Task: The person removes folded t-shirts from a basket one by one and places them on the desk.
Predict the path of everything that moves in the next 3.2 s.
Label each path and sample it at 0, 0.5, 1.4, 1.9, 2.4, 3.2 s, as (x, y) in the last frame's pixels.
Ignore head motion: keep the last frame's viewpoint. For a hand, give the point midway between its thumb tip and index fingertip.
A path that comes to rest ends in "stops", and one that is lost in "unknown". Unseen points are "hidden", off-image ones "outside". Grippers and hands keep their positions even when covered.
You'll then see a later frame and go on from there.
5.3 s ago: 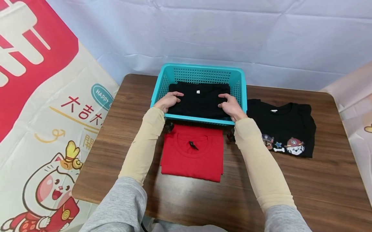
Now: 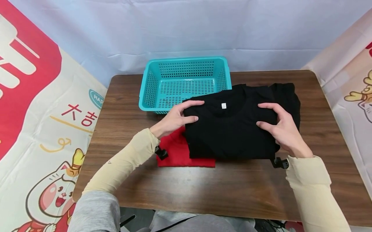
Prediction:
plain black folded t-shirt: (230, 124) (239, 135) (257, 153) (261, 160) (263, 166) (265, 171)
left hand: (205, 110) (213, 117) (231, 136) (236, 143) (238, 148) (239, 153)
right hand: (262, 113) (271, 120) (287, 138) (291, 146) (293, 152) (293, 160)

